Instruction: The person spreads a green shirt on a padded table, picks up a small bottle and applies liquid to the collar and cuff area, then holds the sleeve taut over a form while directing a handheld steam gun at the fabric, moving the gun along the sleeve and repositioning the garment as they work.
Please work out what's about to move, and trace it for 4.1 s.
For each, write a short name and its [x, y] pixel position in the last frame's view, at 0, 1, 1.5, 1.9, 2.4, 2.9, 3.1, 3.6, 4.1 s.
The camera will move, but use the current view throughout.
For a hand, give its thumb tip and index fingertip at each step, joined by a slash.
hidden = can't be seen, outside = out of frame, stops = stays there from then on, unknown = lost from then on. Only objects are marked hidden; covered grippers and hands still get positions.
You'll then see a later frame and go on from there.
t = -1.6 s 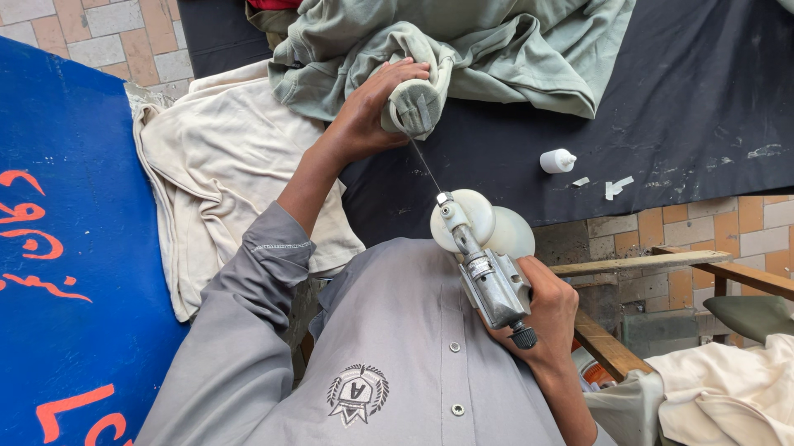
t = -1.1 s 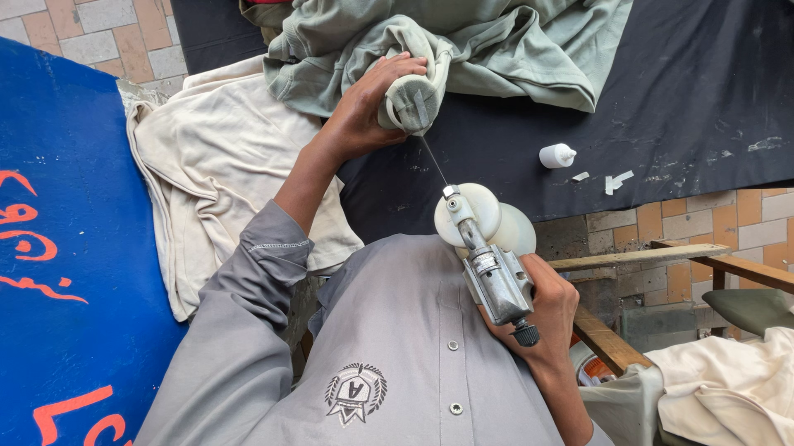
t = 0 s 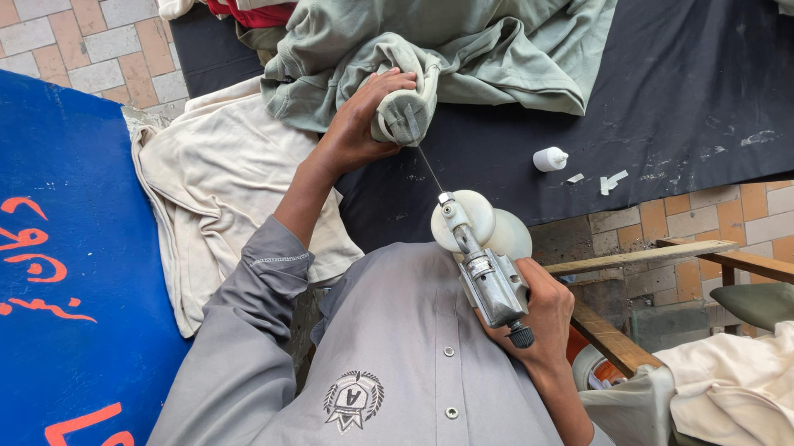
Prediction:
metal spray gun with white tank: [480, 258] [481, 261] [479, 265] [480, 267] [478, 268] [475, 271] stops
right hand: [478, 291]/[500, 284] [484, 294]/[505, 294] [482, 293]/[503, 296] [481, 296]/[501, 294] [483, 295]/[501, 295] [486, 304]/[504, 301] [484, 303]/[503, 299] stops

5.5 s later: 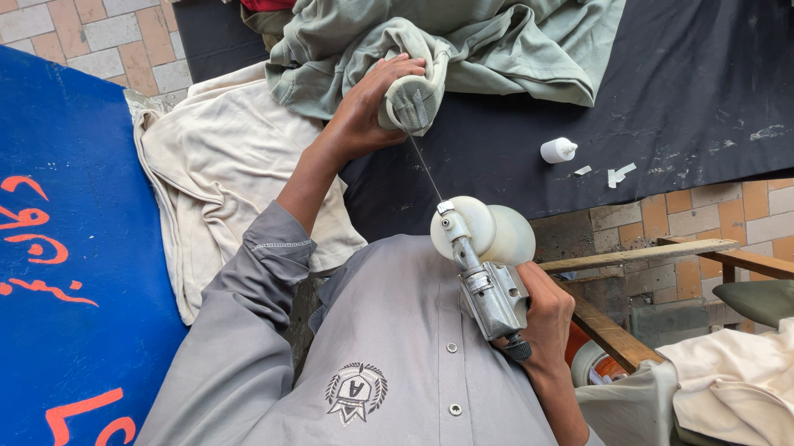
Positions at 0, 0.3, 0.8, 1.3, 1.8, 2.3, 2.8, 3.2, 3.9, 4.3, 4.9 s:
right hand: [490, 295]/[504, 280] [489, 294]/[504, 282] [487, 296]/[506, 288] [487, 295]/[506, 290] [485, 297]/[507, 291] [485, 298]/[508, 294] [481, 300]/[508, 297] [485, 297]/[506, 291] stops

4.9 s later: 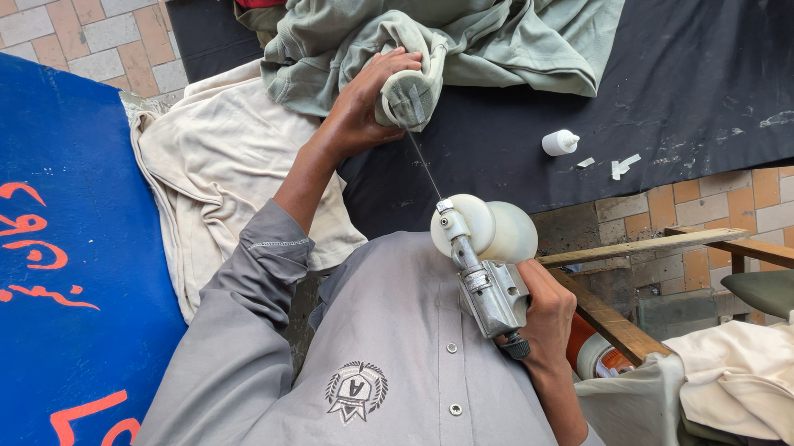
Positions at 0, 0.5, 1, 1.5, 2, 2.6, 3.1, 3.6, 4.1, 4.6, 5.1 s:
sage green shirt: [443, 35] [442, 38] [441, 40] [440, 39] [440, 39] [440, 40] [441, 40] [442, 40] [441, 41] [443, 48] [501, 5]
right hand: [487, 287]/[506, 284] [492, 283]/[501, 276] [490, 288]/[501, 270] [486, 285]/[500, 270] [488, 285]/[500, 268] [488, 284]/[502, 270] [489, 282]/[501, 274] [485, 284]/[498, 274] [488, 282]/[500, 268] [477, 290]/[503, 273] [491, 294]/[517, 283]

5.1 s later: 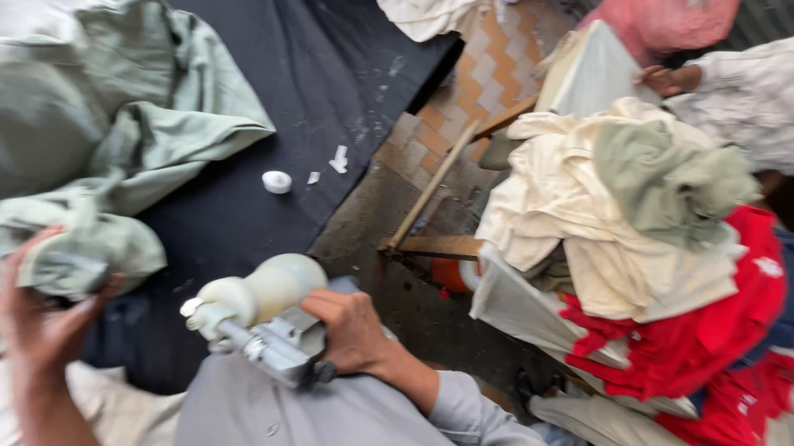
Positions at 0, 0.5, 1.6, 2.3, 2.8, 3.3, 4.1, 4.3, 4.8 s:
sage green shirt: [99, 136] [40, 172] [15, 175] [22, 175] [26, 176] [27, 176] [12, 163] stops
metal spray gun with white tank: [261, 325] [289, 295] [243, 277] [251, 282] [251, 286] [252, 288] [271, 236] [253, 219] [235, 219]
left hand: [126, 274]/[76, 236] [121, 271]/outside [119, 259]/[28, 248] [123, 265]/[28, 252] [127, 266]/[28, 253] [127, 267]/[32, 252] [111, 275]/[67, 291] [120, 273]/[118, 288] [116, 272]/[86, 290]
right hand: [303, 341]/[314, 315] [298, 318]/[308, 300] [263, 300]/[274, 280] [269, 301]/[277, 282] [268, 299]/[274, 279] [269, 299]/[272, 281] [282, 260]/[282, 240] [261, 245]/[260, 212] [260, 247]/[247, 198]

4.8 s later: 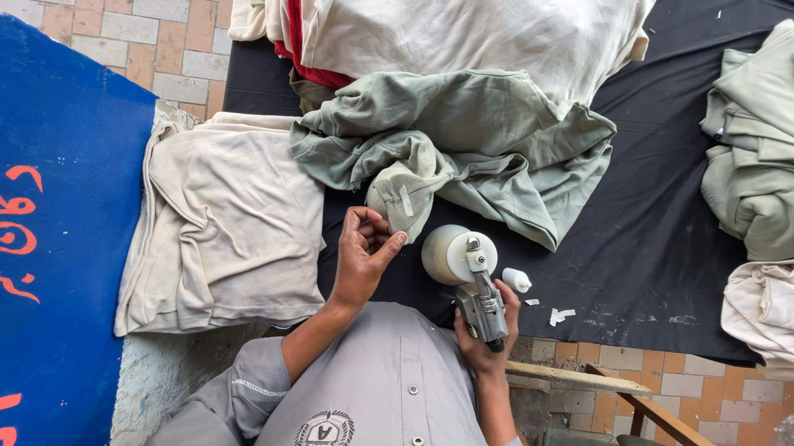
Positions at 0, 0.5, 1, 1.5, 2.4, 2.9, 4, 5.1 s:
sage green shirt: [457, 142] [454, 143] [453, 141] [452, 141] [452, 140] [449, 140] [448, 146] [423, 142]
small white dropper bottle: [516, 280] [516, 280] [516, 280] [516, 280] [516, 280] [516, 280] [544, 273] [425, 222]
left hand: [403, 235]/[381, 221] [403, 244]/[378, 231] [380, 219]/[378, 199] [362, 202]/[363, 195] [363, 185]/[363, 177] [427, 216]/[400, 172] [406, 229]/[416, 179] [400, 236]/[420, 185]
right hand: [459, 309]/[498, 281] [469, 327]/[488, 317] [418, 243]/[420, 233] [412, 254]/[407, 242] [423, 227]/[418, 225] [413, 234]/[406, 221] [522, 267]/[551, 254] [438, 235]/[428, 213]

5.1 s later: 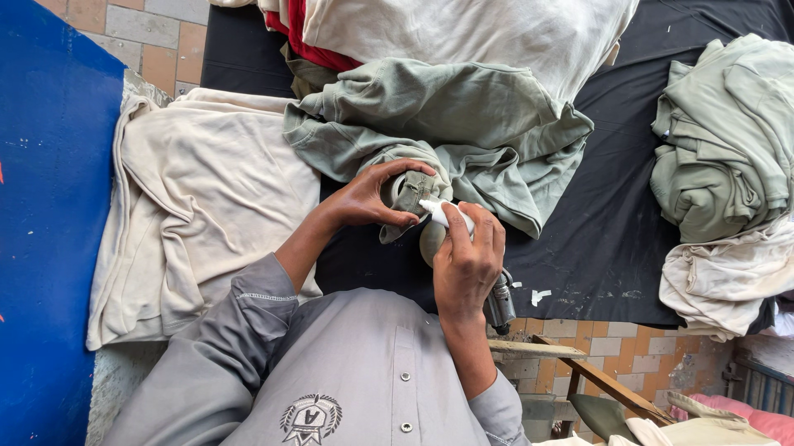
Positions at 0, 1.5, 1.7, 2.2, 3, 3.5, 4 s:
sage green shirt: [440, 134] [440, 132] [440, 132] [450, 137] [477, 144] [464, 141] [464, 140]
metal spray gun with white tank: [484, 270] [484, 270] [484, 270] [484, 270] [467, 260] [476, 303] [461, 331]
small white dropper bottle: [447, 214] [455, 206] [466, 207] [552, 256] [498, 252] stops
right hand: [453, 226]/[448, 205] [459, 217]/[455, 196] [470, 217]/[469, 197] [538, 255]/[565, 249] [438, 310]/[455, 289] [450, 322]/[469, 311] [444, 367]/[473, 341]

